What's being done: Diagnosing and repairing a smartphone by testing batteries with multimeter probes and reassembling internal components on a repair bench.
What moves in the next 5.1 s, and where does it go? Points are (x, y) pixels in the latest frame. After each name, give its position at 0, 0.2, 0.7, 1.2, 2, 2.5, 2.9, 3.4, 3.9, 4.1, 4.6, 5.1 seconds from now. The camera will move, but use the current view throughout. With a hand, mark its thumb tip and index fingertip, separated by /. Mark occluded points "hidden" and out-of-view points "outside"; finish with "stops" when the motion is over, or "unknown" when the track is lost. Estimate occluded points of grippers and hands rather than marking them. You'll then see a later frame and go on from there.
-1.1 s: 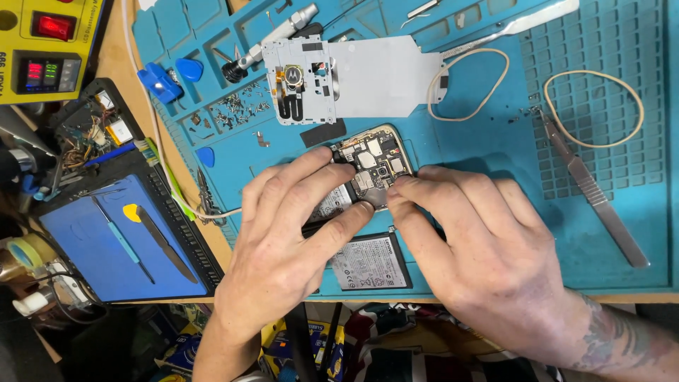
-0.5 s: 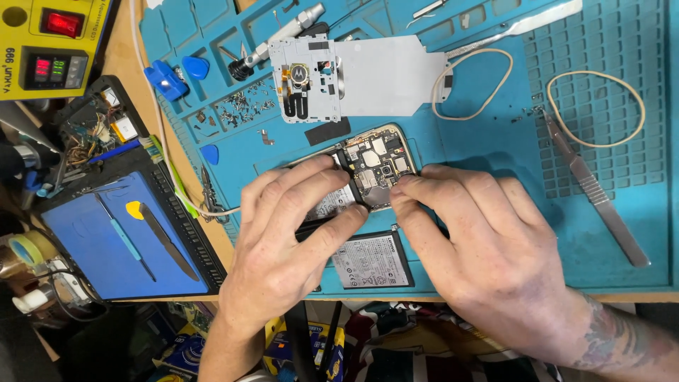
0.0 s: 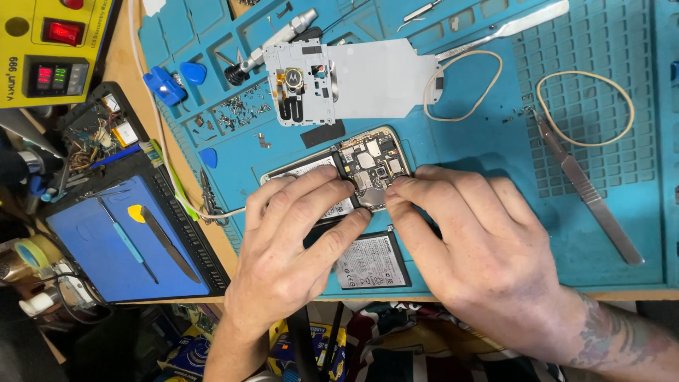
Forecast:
opened smartphone with exposed circuit board and battery: (337, 183) (339, 182) (342, 182) (345, 182) (344, 183) (336, 184) (333, 192) (336, 196) (338, 194) (340, 196) (332, 222) (404, 308)
left hand: (342, 226)/(363, 213) (343, 226)/(364, 213) (345, 219)/(363, 211) (350, 219)/(367, 212) (346, 223)/(361, 217) (328, 236)/(342, 219) (318, 213)/(338, 202) (318, 217)/(316, 210) (326, 213)/(309, 186) (336, 214)/(314, 155) (312, 250)/(300, 233) (316, 347)/(358, 284)
right hand: (404, 193)/(394, 197) (404, 196)/(398, 199) (407, 196)/(400, 199) (409, 189)/(405, 201) (409, 196)/(402, 198) (408, 199)/(393, 196) (407, 207)/(396, 199) (407, 211)/(396, 200) (408, 210)/(407, 209) (406, 213)/(405, 210) (423, 302)/(462, 182) (427, 320)/(420, 259)

